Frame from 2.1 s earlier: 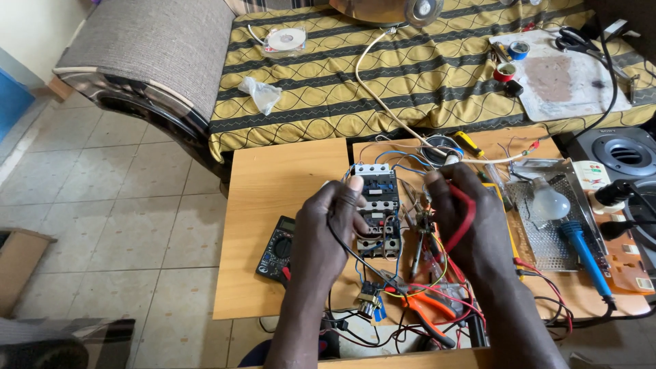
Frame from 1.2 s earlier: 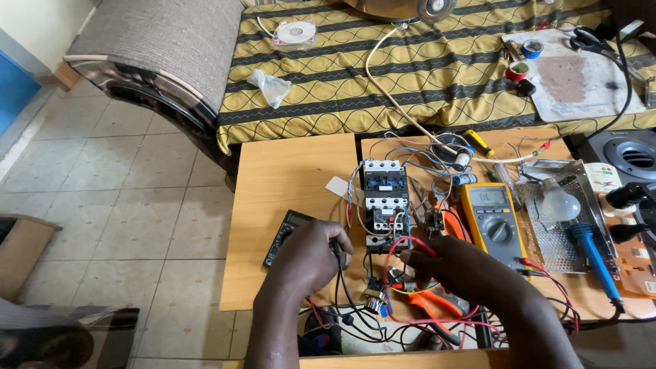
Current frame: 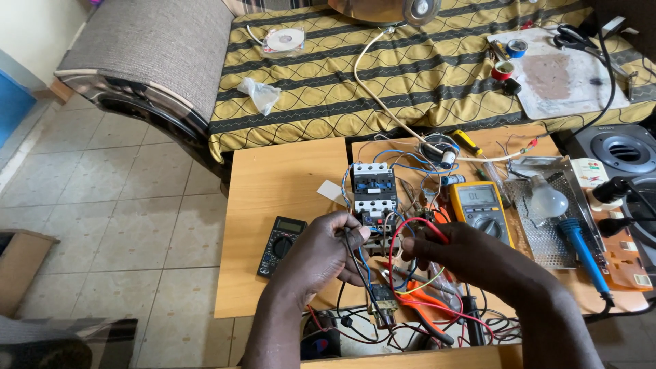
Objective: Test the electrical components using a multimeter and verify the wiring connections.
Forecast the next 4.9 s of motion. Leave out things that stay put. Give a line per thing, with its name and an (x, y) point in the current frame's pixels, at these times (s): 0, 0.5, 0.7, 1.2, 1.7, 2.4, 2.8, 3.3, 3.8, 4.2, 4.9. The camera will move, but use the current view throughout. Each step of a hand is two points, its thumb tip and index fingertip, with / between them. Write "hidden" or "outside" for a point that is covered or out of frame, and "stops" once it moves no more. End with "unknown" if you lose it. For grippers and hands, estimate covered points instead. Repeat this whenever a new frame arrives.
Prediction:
red multimeter probe: (441, 236) (435, 220) (428, 226) (387, 264) (351, 231) (357, 213) (368, 210) (373, 209) (379, 207) (375, 208) (379, 201)
black multimeter probe: (346, 236) (338, 217) (371, 233) (329, 230) (314, 233) (320, 221) (332, 218) (337, 215) (343, 213) (340, 214) (342, 209)
red push-button switch: (382, 302) (389, 303) (388, 302) (396, 299) (443, 196) (468, 176) (447, 180) (431, 189) (422, 196) stops
green push-button switch: (417, 220) (417, 220) (417, 220) (417, 220) (417, 220) (417, 220) (417, 220) (417, 220) (407, 242) (409, 248) (456, 216)
left hand: (370, 229)/(364, 241) (364, 206)/(362, 214) (401, 236)/(393, 237) (278, 298)/(295, 285) (271, 296)/(286, 285) (288, 269)/(300, 260) (311, 262)/(323, 253) (316, 256)/(327, 248) (323, 257)/(333, 246) (319, 256)/(330, 247) (328, 243)/(337, 235)
right hand: (400, 240)/(426, 268) (405, 224)/(409, 255) (405, 229)/(402, 261) (403, 244)/(418, 261) (454, 187)/(438, 186) (469, 192)/(456, 190) (449, 196)/(435, 195) (449, 208)/(448, 205) (410, 240)/(417, 250) (429, 241)/(427, 253) (477, 204)/(491, 219)

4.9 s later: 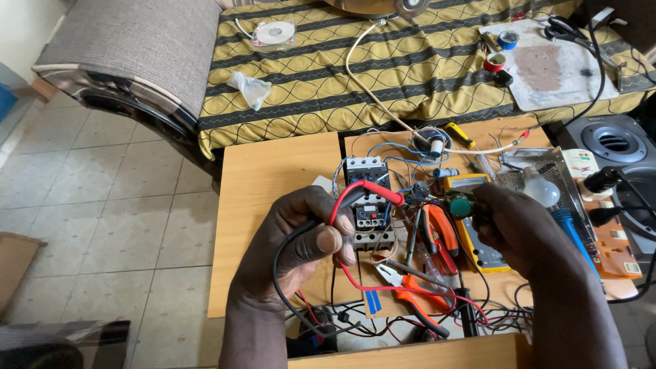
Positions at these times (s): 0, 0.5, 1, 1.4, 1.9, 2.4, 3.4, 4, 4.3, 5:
red multimeter probe: (383, 193) (382, 184) (381, 181) (379, 179) (378, 177) (378, 178) (378, 175) (377, 173) (375, 172) (370, 171)
black multimeter probe: (346, 202) (351, 189) (352, 186) (350, 184) (350, 183) (352, 184) (352, 180) (349, 179) (348, 179) (325, 188)
green push-button switch: (459, 207) (488, 193) (458, 243) hidden hidden hidden (452, 238) stops
thin light-brown wire: hidden hidden hidden (391, 253) (391, 253) (392, 253) (420, 207) (451, 171) (471, 165) (452, 176)
left hand: (333, 236)/(341, 228) (336, 224)/(337, 219) (338, 220)/(341, 218) (337, 218)/(337, 215) (336, 216)/(336, 212) (339, 215)/(339, 213) (340, 212)/(340, 208) (339, 211)/(341, 207) (338, 209)/(338, 206) (334, 168)/(330, 190)
right hand: (477, 196)/(491, 210) (459, 169)/(461, 195) (441, 225)/(452, 208) (386, 210)/(401, 214) (382, 233)/(393, 227) (382, 217)/(395, 226) (446, 211)/(458, 228) (476, 166)/(477, 178) (488, 162)/(490, 172) (467, 156)/(475, 170)

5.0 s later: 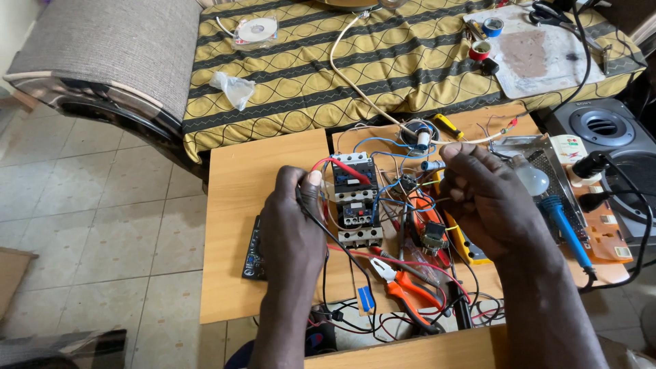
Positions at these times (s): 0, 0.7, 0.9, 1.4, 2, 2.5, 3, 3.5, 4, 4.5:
red multimeter probe: (351, 171) (371, 189) (364, 188) (361, 184) (361, 190) (360, 190) (366, 195) (369, 193) (367, 194) (351, 185)
black multimeter probe: (305, 191) (313, 209) (306, 206) (302, 203) (304, 201) (301, 202) (303, 202) (304, 200) (299, 207) (289, 202)
thin light-brown wire: (433, 172) (419, 175) (445, 171) (556, 173) (588, 198) (591, 187) (543, 149) (395, 229) (389, 226) (400, 221)
contactor with overload relay: (356, 199) (354, 196) (351, 194) (349, 190) (347, 191) (347, 192) (345, 194) (345, 195) (344, 196) (335, 189)
left hand: (312, 170)/(311, 192) (380, 226)/(335, 210) (369, 219)/(326, 201) (367, 211)/(325, 205) (363, 217)/(327, 205) (362, 217)/(327, 206) (361, 220)/(326, 203) (359, 223)/(330, 203) (346, 233)/(325, 203) (342, 216)/(313, 197)
right hand: (447, 152)/(455, 165) (428, 157)/(439, 176) (463, 150)/(467, 157) (597, 151)/(589, 141) outside (643, 228)/(654, 206) (602, 127)/(573, 136) (407, 230)/(397, 228) (392, 231)/(391, 224) (398, 222)/(410, 231)

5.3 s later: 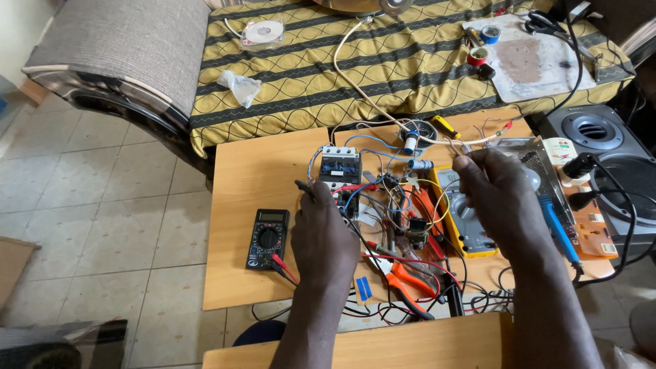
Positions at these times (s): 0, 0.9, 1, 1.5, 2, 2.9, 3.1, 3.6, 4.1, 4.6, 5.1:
red multimeter probe: (357, 188) (368, 195) (368, 196) (359, 206) stops
black multimeter probe: (305, 189) (359, 216) (358, 219) (362, 234) stops
thin light-brown wire: (456, 152) (356, 180) (358, 176) (366, 155) (356, 181) (342, 172) (309, 178) (349, 174) (325, 194) (318, 188) (334, 196)
left hand: (335, 226)/(321, 190) (344, 187)/(352, 161) (350, 188)/(358, 161) (340, 163)/(346, 201) (327, 164)/(377, 186) (327, 170)/(336, 148) (281, 168)/(320, 139) (353, 179)/(364, 191) (279, 168)/(294, 205) (279, 171)/(313, 192) (298, 173)/(332, 192)
right hand: (458, 161)/(459, 180) (387, 209)/(383, 210) (385, 210)/(380, 212) (407, 161)/(408, 176) (377, 203)/(391, 224) (370, 208)/(349, 199) (361, 207)/(344, 204) (370, 194)/(372, 210) (354, 215)/(360, 217) (353, 196)/(355, 203) (344, 204)/(339, 206)

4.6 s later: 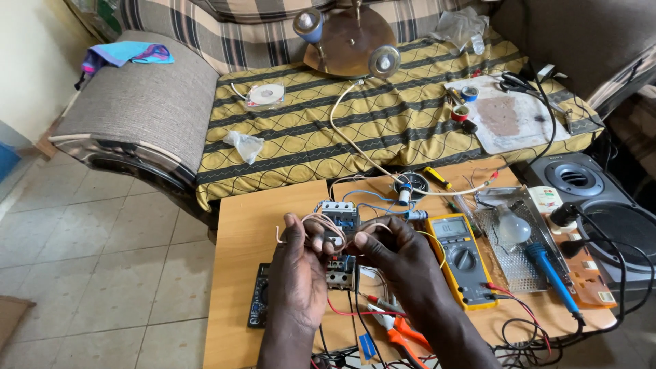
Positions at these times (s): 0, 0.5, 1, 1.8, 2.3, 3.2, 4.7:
thin light-brown wire: (323, 231) (337, 237) (334, 238) (317, 236) (330, 228) (351, 224) (331, 222)
left hand: (287, 216)/(318, 234) (305, 217)/(335, 234) (308, 216)/(333, 233) (280, 227)/(295, 234) (302, 211)/(329, 225) (327, 220)/(327, 217) (309, 223)/(320, 215)
right hand: (355, 237)/(357, 243) (346, 245)/(342, 246) (352, 258)/(339, 261) (354, 231)/(339, 228) (352, 239)/(333, 241) (367, 223)/(357, 232) (342, 229)/(335, 239)

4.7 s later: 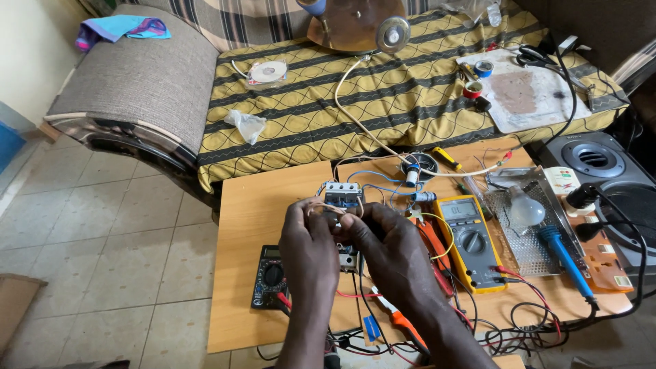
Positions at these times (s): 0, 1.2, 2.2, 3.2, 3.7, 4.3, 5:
red multimeter probe: (346, 227) (346, 227) (346, 227) (346, 227) (346, 227) (349, 223) (364, 191)
black multimeter probe: (361, 263) (361, 263) (361, 263) (361, 263) (338, 240) (424, 195) (395, 201)
thin light-brown wire: (333, 210) (344, 222) (268, 219) (293, 226) (282, 224) stops
left hand: (310, 211)/(321, 202) (332, 213)/(328, 203) (255, 227)/(243, 225) (281, 231)/(280, 229) (270, 198)/(271, 197) (327, 228)/(322, 223) (345, 205)/(349, 210)
right hand: (344, 218)/(337, 228) (355, 232)/(351, 226) (357, 217)/(351, 211) (447, 198)/(447, 200) (342, 270)/(354, 260) (428, 203)/(427, 212) (394, 202)/(376, 210)

